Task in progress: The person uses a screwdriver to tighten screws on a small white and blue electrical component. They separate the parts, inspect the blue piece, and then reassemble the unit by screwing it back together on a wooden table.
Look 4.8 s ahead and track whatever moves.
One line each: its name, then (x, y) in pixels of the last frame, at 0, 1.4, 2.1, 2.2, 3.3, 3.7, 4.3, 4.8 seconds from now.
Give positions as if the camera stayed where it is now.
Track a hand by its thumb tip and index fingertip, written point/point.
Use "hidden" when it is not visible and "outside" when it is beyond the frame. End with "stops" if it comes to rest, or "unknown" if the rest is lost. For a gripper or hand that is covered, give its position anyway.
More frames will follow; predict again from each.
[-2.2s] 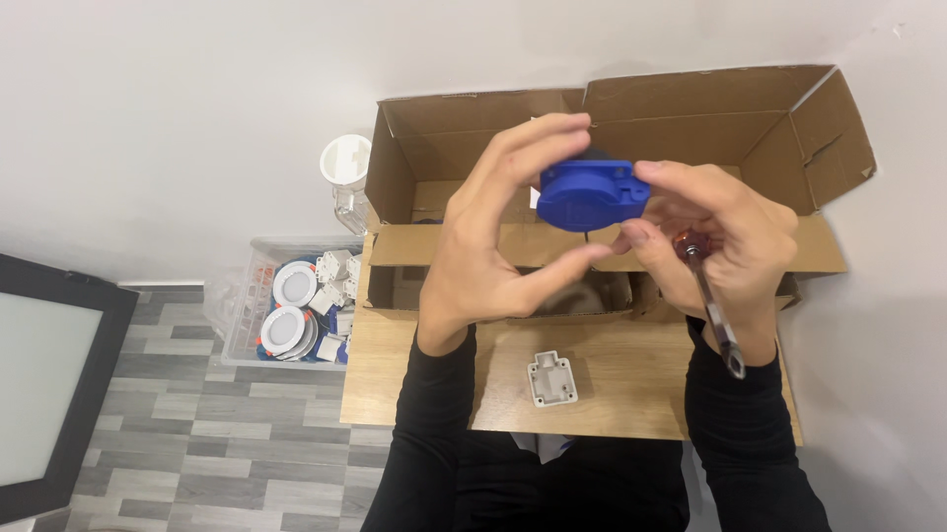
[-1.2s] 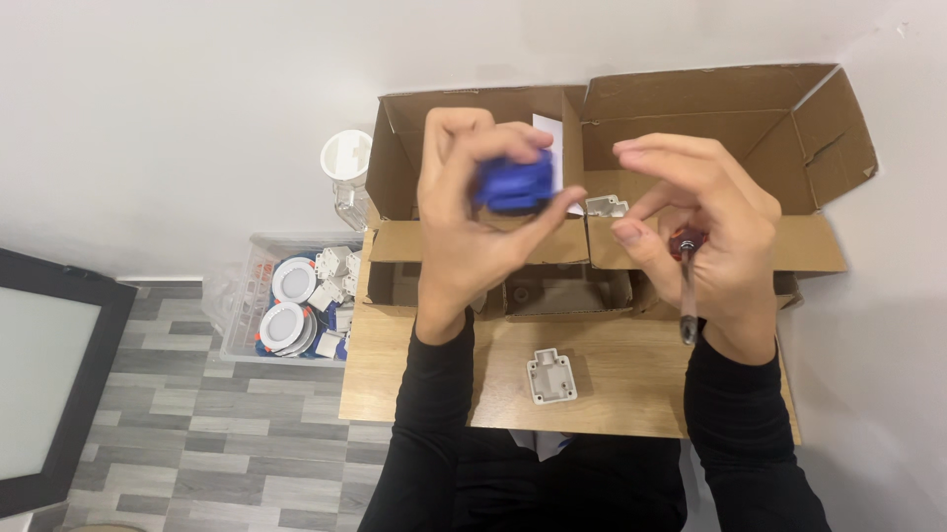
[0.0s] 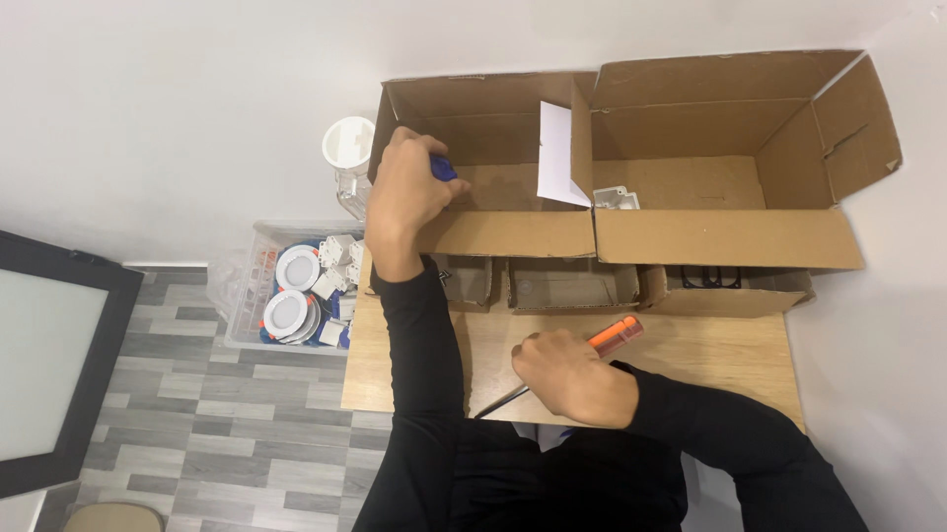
blue socket cover: (441, 168) (474, 205) stops
orange-handled screwdriver: (570, 362) (711, 297) (718, 306) (718, 306) (735, 315) (734, 311) (726, 324) (725, 303)
left hand: (463, 193)/(443, 152) (612, 287)/(636, 162) (601, 290)/(627, 148) (594, 289)/(634, 147) (628, 282)/(588, 186) (633, 284)/(594, 199) (614, 248)/(588, 195) (626, 254)/(590, 190)
right hand: (560, 397)/(543, 368) (600, 261)/(658, 191) (607, 264)/(675, 208) (615, 263)/(679, 220) (652, 302)/(712, 215) (661, 294)/(709, 213) (656, 281)/(696, 254) (643, 271)/(717, 226)

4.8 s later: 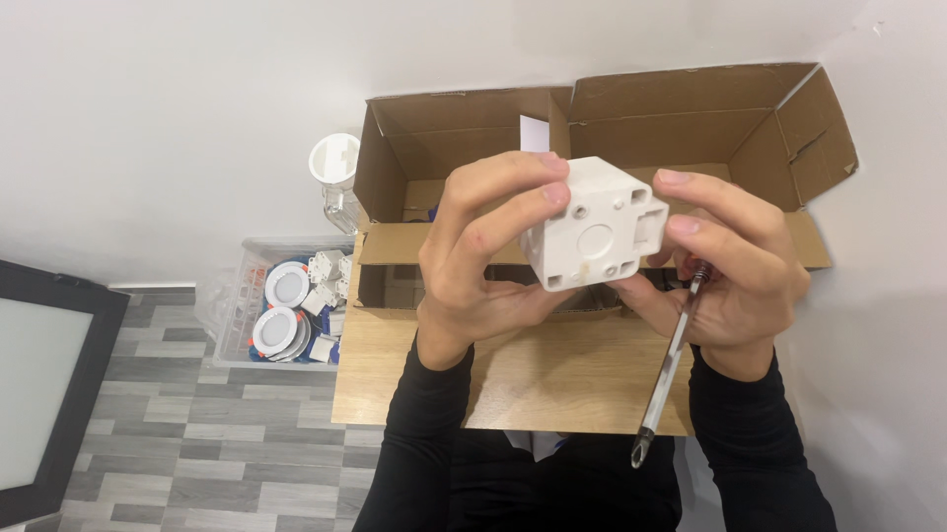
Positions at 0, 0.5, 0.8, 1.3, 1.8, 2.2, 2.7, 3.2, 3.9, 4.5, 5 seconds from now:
white plastic socket housing: (593, 226) (572, 234) (590, 236) (629, 206) (630, 210) (640, 193) (616, 181) (607, 182) (644, 148) (572, 187) (581, 186)
orange-handled screwdriver: (691, 299) (679, 303) (672, 292) (702, 276) (689, 289) (743, 276) (693, 282) (725, 261) (683, 176) (593, 168) (611, 293)
left hand: (594, 254)/(555, 194) (586, 292)/(551, 154) (600, 284)/(590, 174) (593, 270)/(601, 154) (605, 249)/(592, 150) (596, 237)/(600, 151) (605, 241)/(586, 176) (583, 219)/(592, 157) (588, 186)/(584, 138) (438, 249)/(425, 225) (273, 357)/(259, 348)
right hand: (615, 272)/(680, 225) (602, 293)/(664, 207) (586, 286)/(656, 188) (599, 247)/(686, 185) (597, 258)/(664, 198) (697, 234)/(696, 117) (606, 233)/(666, 173) (668, 221)/(669, 121) (644, 179)/(652, 126) (571, 198)/(583, 154) (596, 284)/(585, 283)

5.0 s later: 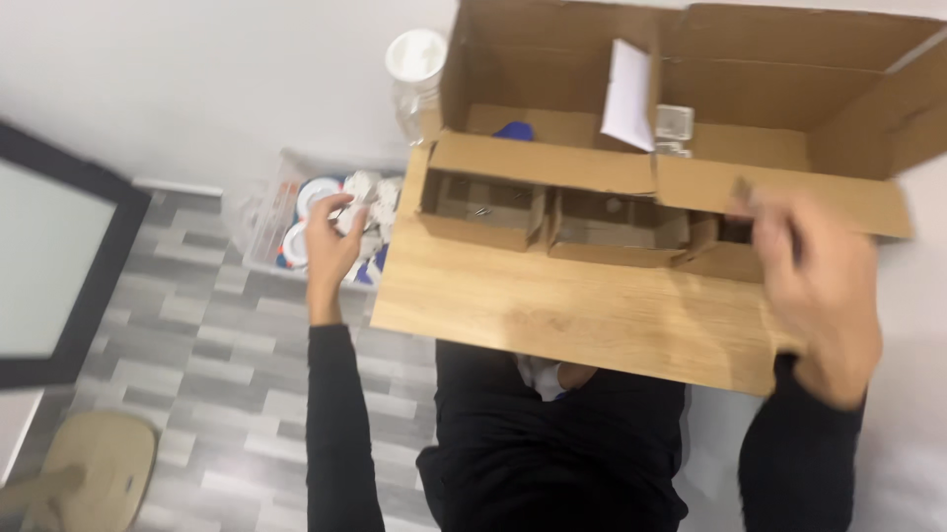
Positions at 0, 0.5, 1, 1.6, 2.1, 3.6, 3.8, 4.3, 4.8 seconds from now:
orange-handled screwdriver: (777, 229) (760, 329) (774, 325) (781, 319) stops
white and blue socket unit: hidden hidden (418, 227) (365, 220) (614, 294) (638, 299) stops
left hand: (367, 209)/(356, 196) (436, 221)/(420, 202) (430, 228)/(422, 216) (398, 229)/(367, 191) (632, 338)/(646, 275) (628, 287)/(660, 280) (640, 293)/(651, 276) (626, 295)/(648, 305) (623, 299)/(651, 301)
right hand: (764, 215)/(742, 214) (710, 314)/(713, 309) (722, 314)/(727, 303) (735, 303)/(741, 300) (613, 335)/(650, 284) (622, 315)/(645, 274) stops

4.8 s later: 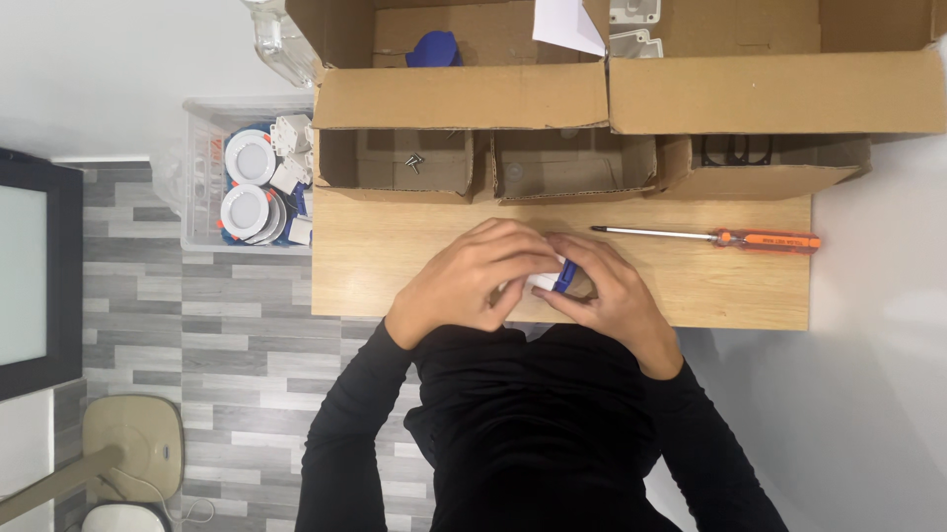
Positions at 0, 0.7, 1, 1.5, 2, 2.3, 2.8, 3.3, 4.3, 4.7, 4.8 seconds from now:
orange-handled screwdriver: (709, 236) (709, 236) (709, 236) (709, 236) (709, 236) (709, 236) (709, 236) (709, 236) (707, 237) (690, 252) (694, 253)
white and blue socket unit: (547, 273) (547, 271) (548, 270) (548, 272) (549, 272) (547, 271) (542, 266) (542, 267) (543, 266) (535, 255) (533, 250)
white threaded cable cap: hidden hidden hidden hidden hidden (534, 255) (534, 218) (533, 174) (587, 182) stops
left hand: (529, 277)/(559, 271) (527, 266)/(551, 262) (551, 276)/(554, 255) (549, 276)/(547, 262) (537, 271)/(548, 270) (546, 276)/(539, 257) (536, 210)/(567, 197) (535, 188)/(553, 196) (564, 293)/(556, 269) (561, 282)/(550, 241) (559, 276)/(546, 235)
right hand: (539, 287)/(550, 240) (540, 289)/(549, 239) (540, 289)/(551, 240) (537, 289)/(549, 240) (537, 289)/(549, 240) (537, 289)/(549, 241) (538, 291)/(549, 241) (539, 293)/(549, 241) (781, 268)/(766, 227) (753, 270)/(752, 250) (746, 279)/(763, 265)

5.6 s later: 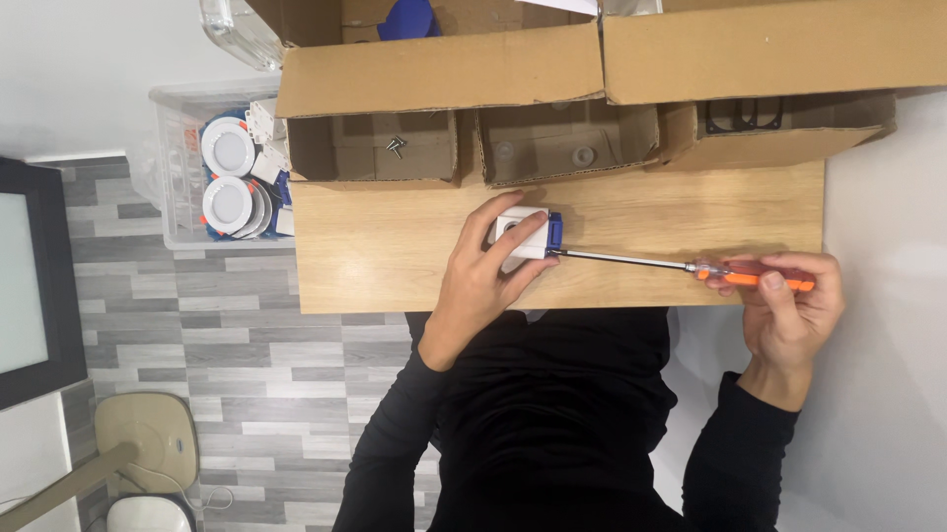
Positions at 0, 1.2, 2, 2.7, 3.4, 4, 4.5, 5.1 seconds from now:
right hand: (768, 273)/(774, 265) (735, 291)/(751, 273) (741, 284)/(756, 273) (731, 288)/(755, 272) (746, 288)/(763, 274) (741, 279)/(744, 270) (739, 270)/(734, 256) (728, 294)/(756, 277)

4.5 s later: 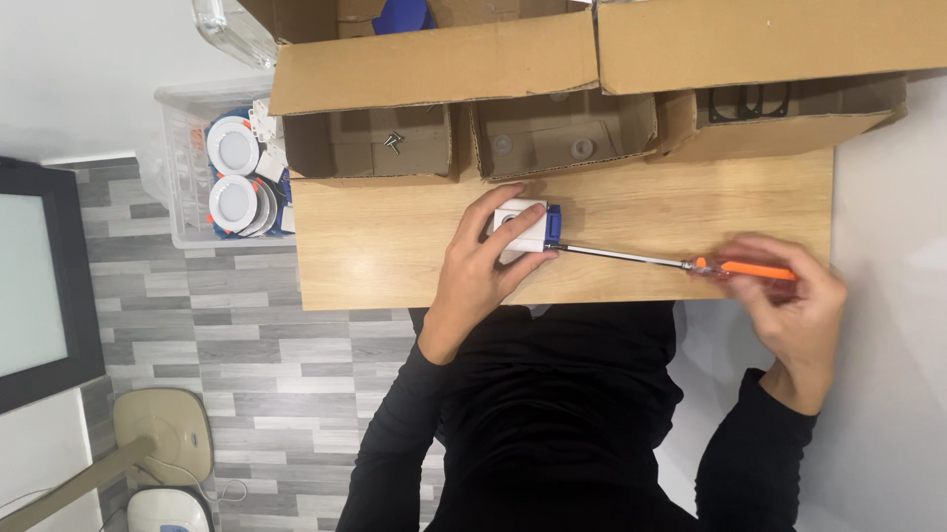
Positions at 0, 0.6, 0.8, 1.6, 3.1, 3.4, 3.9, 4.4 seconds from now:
orange-handled screwdriver: (687, 265) (691, 265) (688, 271) (690, 269) (705, 273) (719, 268) (730, 253) (736, 250)
left hand: (554, 253)/(541, 210) (553, 253)/(540, 210) (554, 252)/(541, 209) (556, 252)/(541, 211) (551, 247)/(558, 248) (492, 213)/(480, 208) (469, 191)/(452, 195) (562, 259)/(533, 200)
right hand: (741, 265)/(737, 250) (730, 289)/(758, 271) (750, 266)/(740, 264) (738, 277)/(745, 263) (766, 294)/(786, 281) (781, 290)/(801, 281) (776, 287)/(815, 268) (826, 271)/(834, 258)

